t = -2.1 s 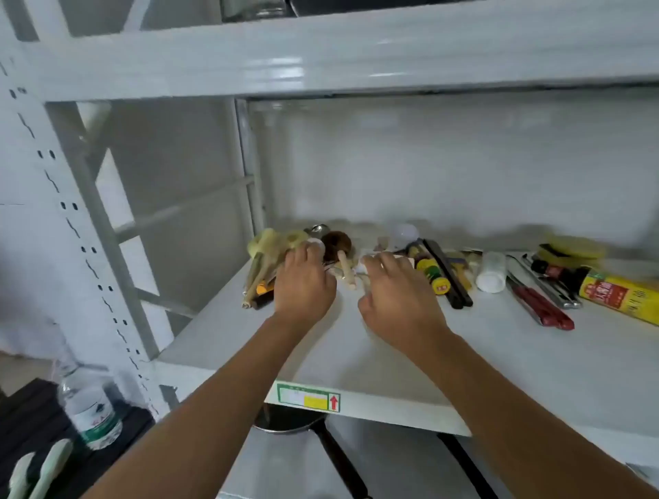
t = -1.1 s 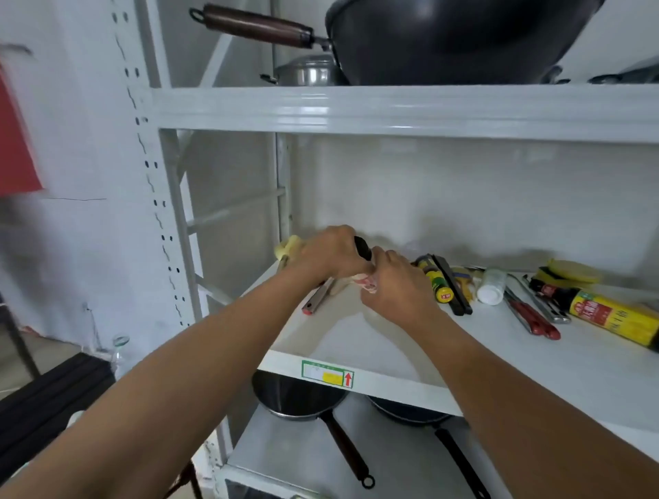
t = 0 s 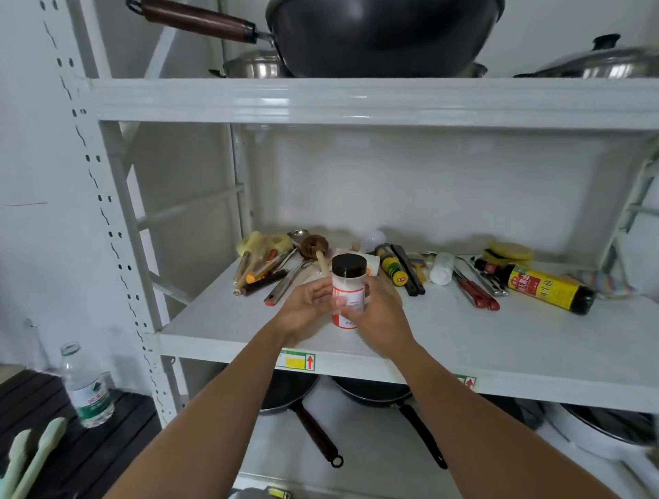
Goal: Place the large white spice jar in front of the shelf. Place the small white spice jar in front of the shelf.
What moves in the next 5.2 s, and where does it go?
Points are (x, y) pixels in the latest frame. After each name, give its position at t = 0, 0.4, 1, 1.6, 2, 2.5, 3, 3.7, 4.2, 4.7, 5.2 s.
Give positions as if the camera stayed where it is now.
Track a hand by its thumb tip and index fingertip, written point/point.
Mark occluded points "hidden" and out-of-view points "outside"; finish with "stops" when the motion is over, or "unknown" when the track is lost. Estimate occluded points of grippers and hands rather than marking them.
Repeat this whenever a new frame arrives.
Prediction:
small white spice jar with orange label: (370, 264) (370, 264) (370, 264) (370, 264) (370, 264) (370, 264) (370, 264) (367, 258) (364, 252) (404, 293) (404, 299)
left hand: (346, 304)/(345, 285) (341, 308)/(340, 291) (344, 312)/(339, 286) (338, 314)/(326, 295) (343, 313)/(333, 289) (345, 311)/(333, 289) (310, 274)/(323, 281) (306, 274)/(318, 276) (305, 276)/(315, 278) (321, 329)/(325, 324) (391, 338)/(385, 303)
right hand: (338, 305)/(355, 281) (336, 316)/(355, 294) (339, 317)/(349, 287) (345, 312)/(351, 287) (344, 311)/(351, 287) (359, 302)/(355, 284) (367, 289)/(358, 275) (356, 264)/(362, 270) (363, 262)/(374, 247) (400, 312)/(412, 284) (386, 324)/(408, 287)

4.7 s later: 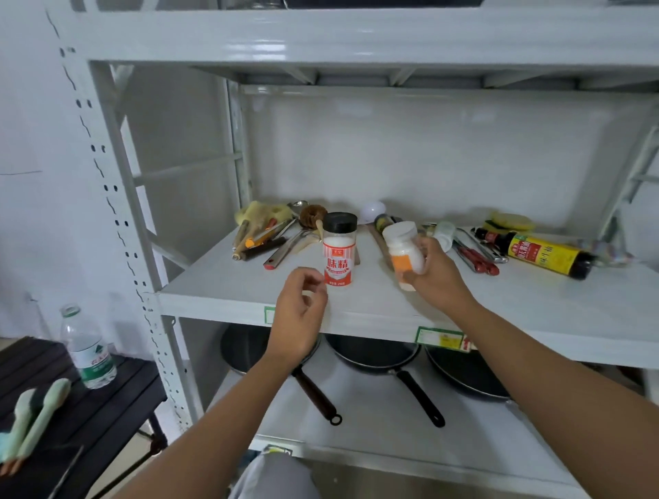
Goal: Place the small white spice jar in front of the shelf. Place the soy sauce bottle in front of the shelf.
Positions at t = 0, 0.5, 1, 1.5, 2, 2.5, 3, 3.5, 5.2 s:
small white spice jar with orange label: (405, 254) (405, 259) (401, 259) (397, 258) (390, 258) stops
left hand: (321, 284)/(325, 279) (391, 296)/(385, 264) (389, 289)/(388, 267) (389, 288)/(381, 259) (388, 293)/(380, 263) (386, 292)/(377, 267) (381, 293)/(378, 273) (381, 293)/(378, 270) (405, 292)/(407, 298)
right hand: (400, 272)/(412, 245) (385, 283)/(408, 249) (384, 286)/(404, 259) (387, 285)/(395, 266) (389, 287)/(392, 264) (383, 291)/(387, 268) stops

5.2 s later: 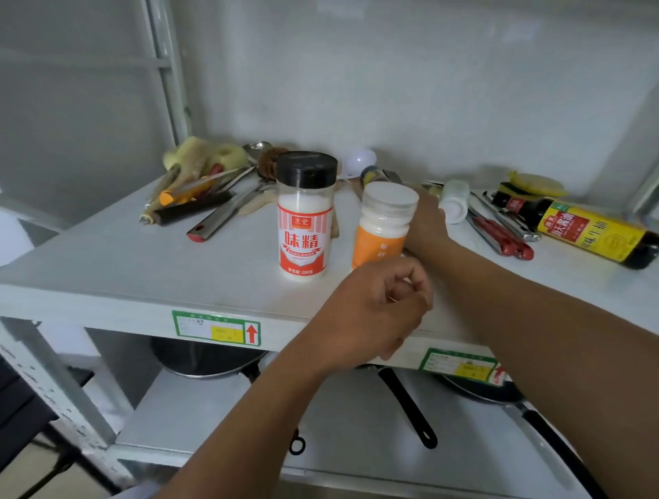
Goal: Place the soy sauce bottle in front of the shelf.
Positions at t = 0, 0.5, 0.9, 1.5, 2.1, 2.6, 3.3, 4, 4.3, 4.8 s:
small sauce bottle with yellow cap and green-yellow label: hidden (383, 177) (449, 154) (515, 214) (462, 227) (465, 220) (463, 220) stops
left hand: (413, 296)/(416, 305) (412, 290)/(414, 301) (406, 291)/(412, 298) (422, 286)/(420, 302) (420, 292)/(420, 301) (415, 292)/(421, 300) (422, 296)/(440, 282) (429, 310)/(438, 280) (425, 309)/(430, 260) (424, 298)/(426, 254)

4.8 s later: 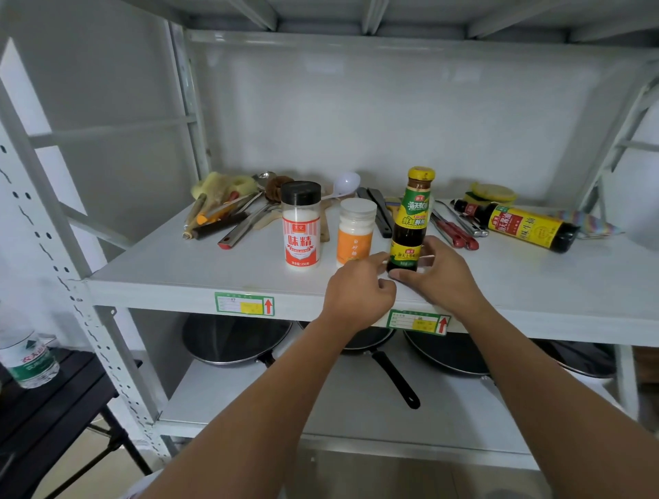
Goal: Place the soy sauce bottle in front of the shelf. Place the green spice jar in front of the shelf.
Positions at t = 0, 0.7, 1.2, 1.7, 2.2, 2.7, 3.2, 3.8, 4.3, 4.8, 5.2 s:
green and white spice jar: (420, 210) (420, 210) (420, 210) (420, 210) (420, 210) (425, 207) (430, 204) (465, 235) (457, 242) stops
left hand: (385, 274)/(386, 245) (384, 276)/(384, 252) (385, 277)/(386, 250) (384, 287)/(395, 266) (432, 294)/(440, 288) (434, 302)/(450, 291) (434, 299)/(445, 295) (430, 294)/(426, 303) (431, 292)/(421, 304) (432, 292)/(442, 274) (433, 288)/(437, 272)
right hand: (389, 272)/(408, 243) (390, 276)/(405, 246) (392, 275)/(408, 246) (402, 284)/(414, 251) (459, 225)/(454, 215) (416, 199)/(440, 191) (417, 190)/(456, 185) (455, 248)/(484, 214) (445, 258)/(469, 224) (442, 265)/(456, 236) (461, 241)/(461, 248)

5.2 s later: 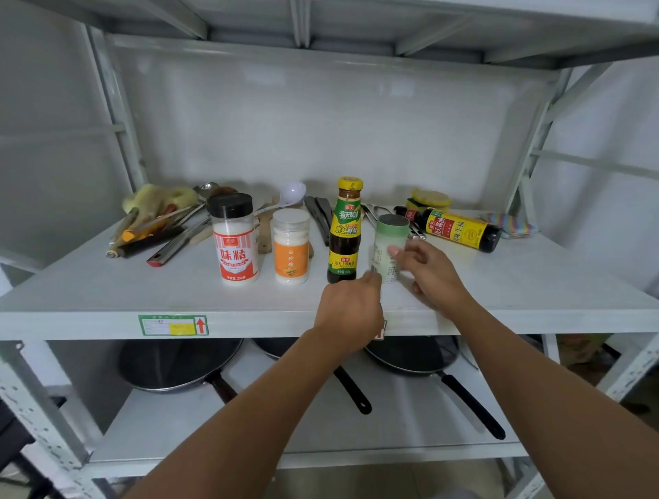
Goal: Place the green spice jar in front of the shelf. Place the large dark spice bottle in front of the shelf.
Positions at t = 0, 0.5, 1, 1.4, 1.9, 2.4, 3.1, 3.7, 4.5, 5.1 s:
left hand: (369, 294)/(373, 277) (371, 292)/(383, 271) (374, 293)/(383, 270) (375, 293)/(383, 271) (375, 293)/(381, 273) (376, 293)/(377, 276) (381, 293)/(377, 276) (378, 296)/(377, 285) (458, 300)/(462, 305) (466, 304)/(462, 302)
right hand: (394, 246)/(396, 252) (383, 267)/(394, 245) (375, 271)/(398, 242) (386, 281)/(398, 237) (375, 276)/(391, 248) (385, 285)/(390, 254) (386, 278)/(394, 245) (383, 269)/(404, 237) (463, 240)/(470, 217) (443, 241)/(467, 228)

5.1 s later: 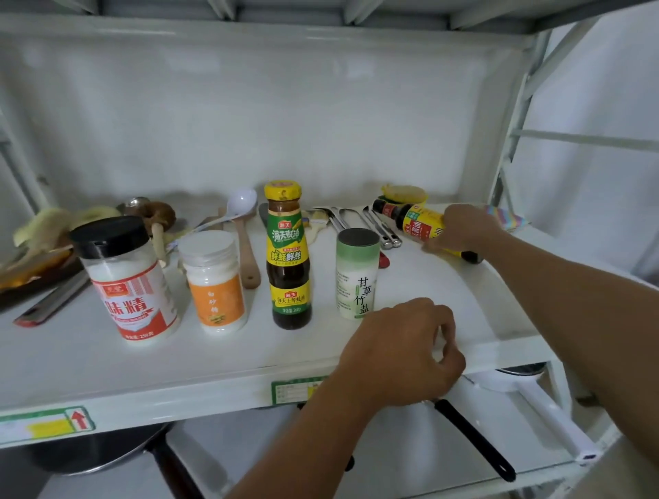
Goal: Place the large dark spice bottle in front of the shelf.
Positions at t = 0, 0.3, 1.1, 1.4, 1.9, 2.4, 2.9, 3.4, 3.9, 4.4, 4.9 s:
large dark bottle with black cap and yellow-red label: (426, 226) (445, 216) (432, 224) stops
left hand: (457, 343)/(451, 339) (448, 343)/(444, 347) (401, 335)/(425, 308) (401, 330)/(421, 309) (404, 330)/(422, 328) (403, 327)/(421, 330) (406, 327)/(421, 324) (408, 328)/(423, 330) (401, 326)/(418, 345) stops
right hand: (421, 246)/(448, 228) (434, 232)/(467, 227) (396, 259)/(445, 231) (395, 280)/(439, 251) (404, 286)/(444, 264) (406, 290)/(440, 267) (407, 286)/(433, 260) (408, 291)/(427, 261) (408, 290)/(436, 257) (409, 292)/(431, 251) (407, 292)/(428, 255)

